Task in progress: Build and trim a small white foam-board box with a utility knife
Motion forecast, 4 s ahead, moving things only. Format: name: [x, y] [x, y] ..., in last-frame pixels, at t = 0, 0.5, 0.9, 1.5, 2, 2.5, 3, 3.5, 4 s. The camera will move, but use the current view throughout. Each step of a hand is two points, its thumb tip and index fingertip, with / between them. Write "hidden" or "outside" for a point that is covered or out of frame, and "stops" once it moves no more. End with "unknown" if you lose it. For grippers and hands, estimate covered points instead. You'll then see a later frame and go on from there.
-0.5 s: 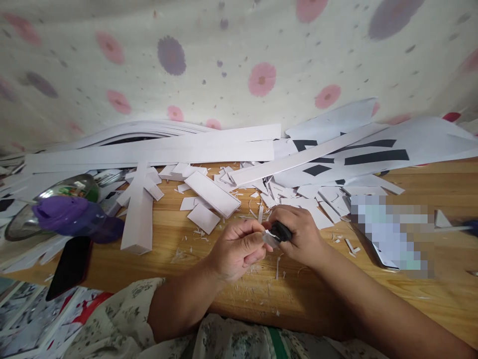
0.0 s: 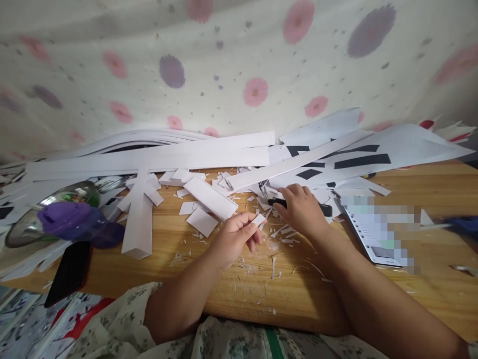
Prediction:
black utility knife: [297, 206] [315, 204] stops
small white foam-board strip: [258, 219] [259, 218] [260, 215] [271, 219] [265, 221] [263, 218] [263, 213] [256, 226] [255, 212]
small white foam-board box: [210, 197] [214, 201] [220, 204] [250, 212] [251, 216] [252, 218] [241, 208] [223, 201] [210, 196]
left hand: [260, 221]/[264, 225] [223, 223]/[231, 205] [220, 216]/[236, 198] [249, 224]/[260, 196] [248, 227]/[264, 201] [248, 225]/[263, 199] [237, 213]/[250, 192] [235, 219]/[239, 191] [258, 211]/[255, 221]
right hand: [275, 203]/[275, 196] [261, 211]/[263, 210] [265, 214]/[275, 206] [278, 213]/[281, 210] [269, 215]/[268, 209] [272, 214]/[262, 206] [263, 218]/[266, 218] [259, 218]/[266, 219] [276, 218]/[271, 214]

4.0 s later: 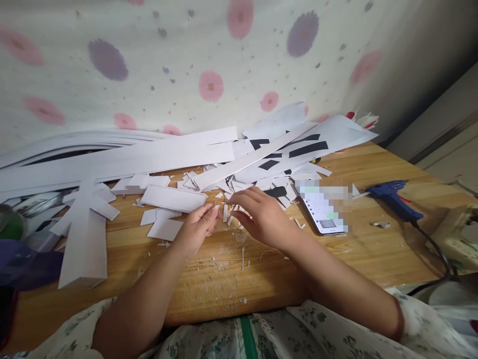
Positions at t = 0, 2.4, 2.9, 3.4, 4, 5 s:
black utility knife: [273, 192] [273, 192] [273, 192] [273, 192] [251, 188] [234, 212]

